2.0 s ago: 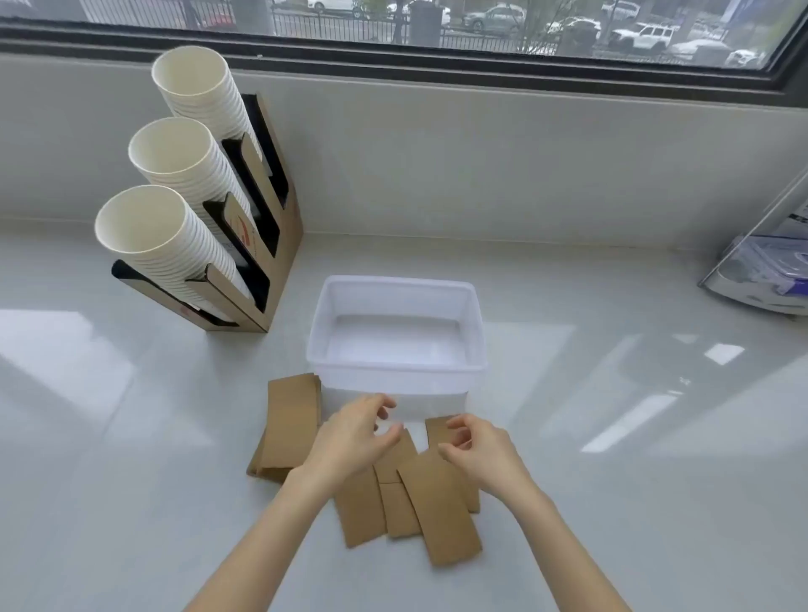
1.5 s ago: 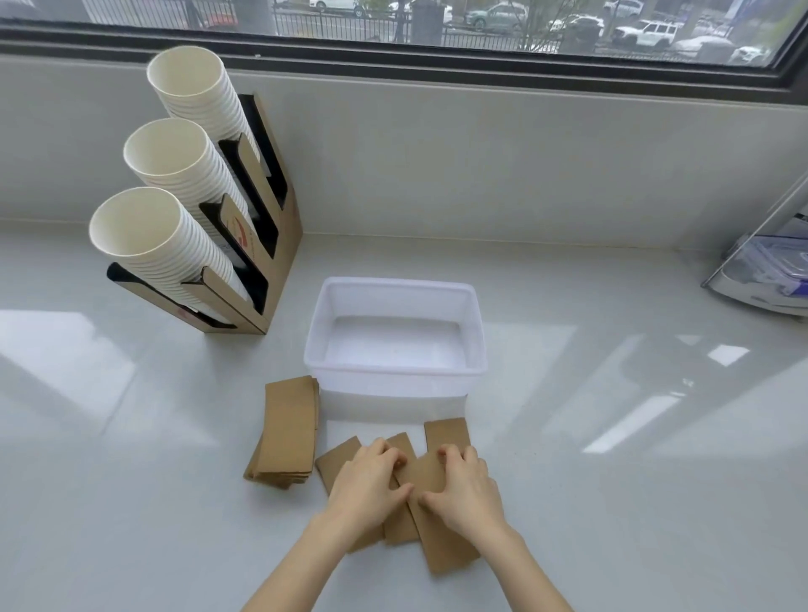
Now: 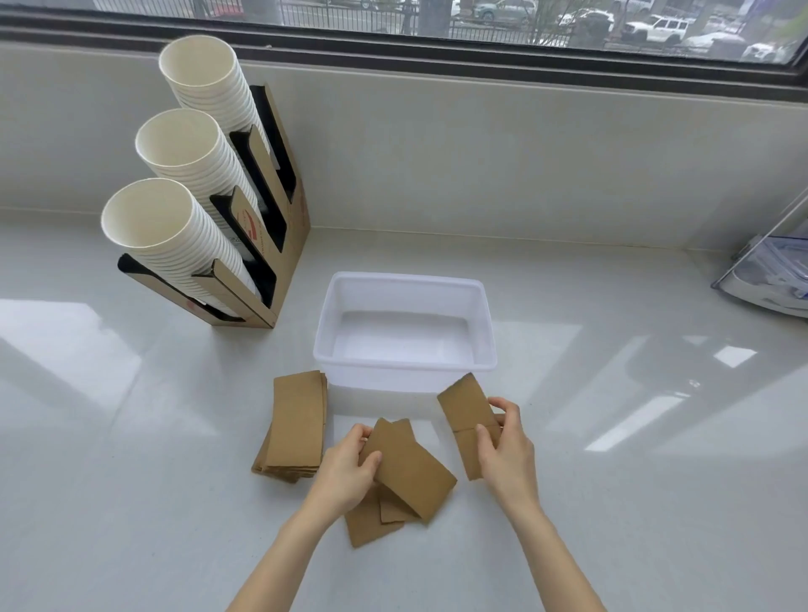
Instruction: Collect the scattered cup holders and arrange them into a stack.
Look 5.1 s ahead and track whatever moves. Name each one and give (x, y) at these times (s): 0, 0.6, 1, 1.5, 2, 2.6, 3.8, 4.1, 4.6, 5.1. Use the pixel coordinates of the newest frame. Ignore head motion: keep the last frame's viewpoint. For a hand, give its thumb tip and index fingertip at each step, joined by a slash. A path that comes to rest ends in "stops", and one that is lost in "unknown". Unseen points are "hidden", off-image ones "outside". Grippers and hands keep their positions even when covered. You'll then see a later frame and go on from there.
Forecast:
brown cardboard cup sleeve: (409, 469) (384, 440) hidden hidden hidden hidden hidden hidden hidden hidden
brown cardboard cup sleeve: (471, 424) (407, 451) (364, 421) (342, 408) (334, 406) (314, 410) hidden hidden hidden hidden
brown cardboard cup sleeve: (395, 502) (395, 502) (395, 502) (393, 459) (435, 423) (372, 419) (315, 408) (311, 408) (326, 409) hidden
brown cardboard cup sleeve: (369, 517) (369, 517) (369, 517) (369, 517) (369, 517) (369, 517) (349, 483) (362, 474) (403, 403) (350, 423)
left hand: (378, 446)/(381, 437) (376, 421)/(382, 423) (339, 405)/(340, 398) (319, 395)/(319, 387) (308, 391)/(307, 383) (297, 402)/(307, 395) (290, 396)/(286, 387) (285, 395)/(282, 386) (299, 394)/(298, 384) (344, 400)/(334, 391)
right hand: (481, 423)/(483, 399) (413, 436)/(403, 413) (428, 437)/(432, 424) (398, 470)/(416, 452) (457, 428)/(450, 403) (408, 403)/(382, 380) (352, 498)/(379, 457) (401, 458)/(392, 438) (439, 396)/(425, 373) (379, 410)/(375, 382)

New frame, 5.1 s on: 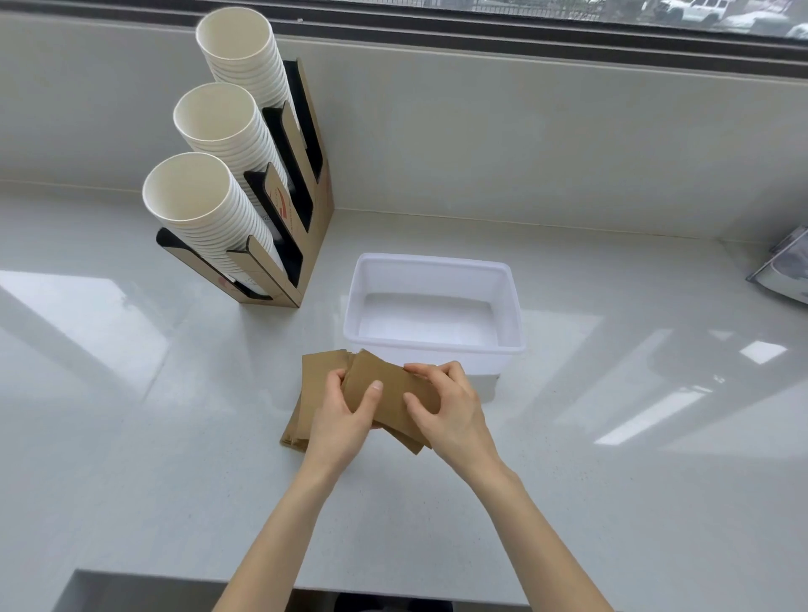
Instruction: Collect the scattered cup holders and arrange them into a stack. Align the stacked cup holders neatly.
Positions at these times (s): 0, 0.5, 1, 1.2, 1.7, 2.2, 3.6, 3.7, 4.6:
brown cardboard cup sleeve: (393, 396) (422, 401) (439, 441) (439, 441) (439, 440) (449, 425) (320, 390) (321, 389) hidden
left hand: (374, 378)/(363, 369) (398, 389)/(389, 376) (414, 445)/(397, 404) (412, 452)/(398, 409) (399, 445)/(402, 429) (411, 421)/(411, 410) (317, 360)/(308, 336) (316, 361)/(297, 337) (319, 377)/(295, 377)
right hand: (408, 389)/(404, 361) (444, 409)/(455, 368) (468, 450)/(460, 406) (469, 451)/(463, 410) (471, 448)/(459, 420) (474, 435)/(467, 410) (340, 398)/(348, 398) (339, 397)/(351, 393) (332, 411)/(327, 402)

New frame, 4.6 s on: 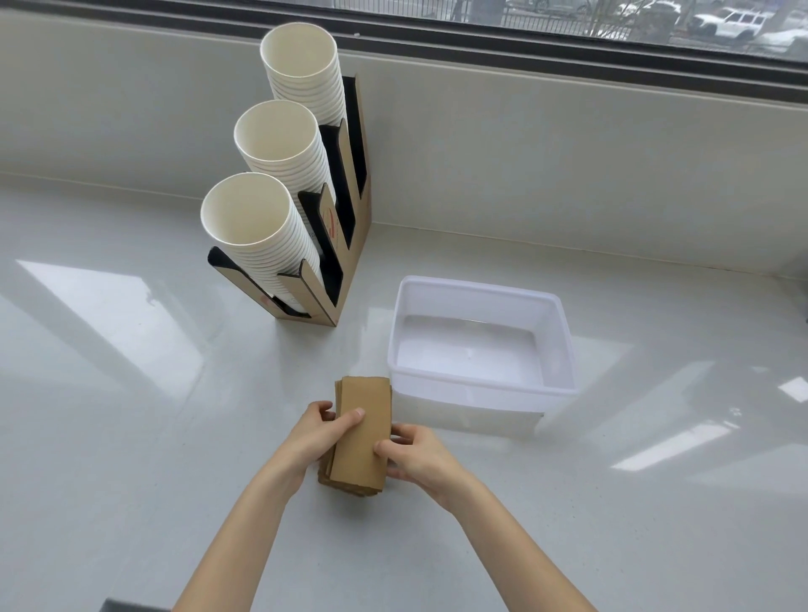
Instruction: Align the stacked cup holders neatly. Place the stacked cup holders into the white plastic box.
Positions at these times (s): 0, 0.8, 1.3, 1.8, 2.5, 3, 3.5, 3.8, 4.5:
stack of brown cardboard cup sleeves: (359, 434) (359, 453) (408, 427) (472, 451) (476, 473) (479, 474) (479, 475) (488, 467) (487, 425)
left hand: (361, 407)/(333, 403) (359, 425)/(344, 429) (402, 420)/(385, 406) (448, 465)/(438, 426) (472, 516)/(423, 415) (487, 517)/(442, 417) (474, 514)/(445, 437) (478, 481)/(452, 418) (495, 453)/(456, 386)
right hand: (375, 446)/(367, 433) (380, 456)/(381, 433) (425, 459)/(432, 429) (496, 470)/(514, 418) (502, 516)/(530, 429) (499, 514)/(525, 430) (497, 512)/(522, 432) (504, 492)/(517, 428) (497, 444)/(492, 425)

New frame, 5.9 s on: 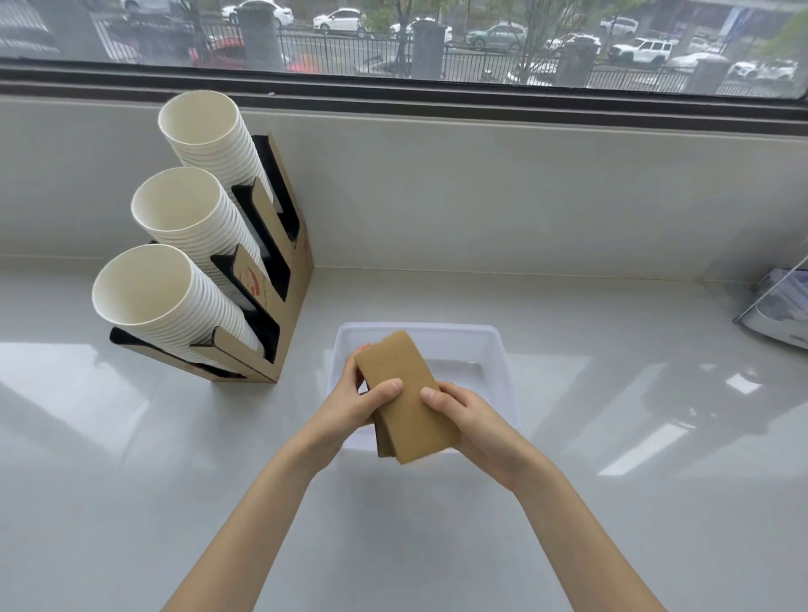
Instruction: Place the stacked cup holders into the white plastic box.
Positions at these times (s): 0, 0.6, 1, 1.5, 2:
stack of brown cardboard cup sleeves: (407, 397) (419, 352) (421, 368) (416, 383) (413, 388)
left hand: (402, 384)/(387, 346) (417, 338)/(395, 321) (423, 353)/(403, 346) (418, 366)/(408, 367) (409, 368)/(402, 368)
right hand: (418, 391)/(404, 389) (433, 375)/(428, 370) (428, 378)/(420, 378) (417, 393)/(410, 395) (413, 390)/(415, 388)

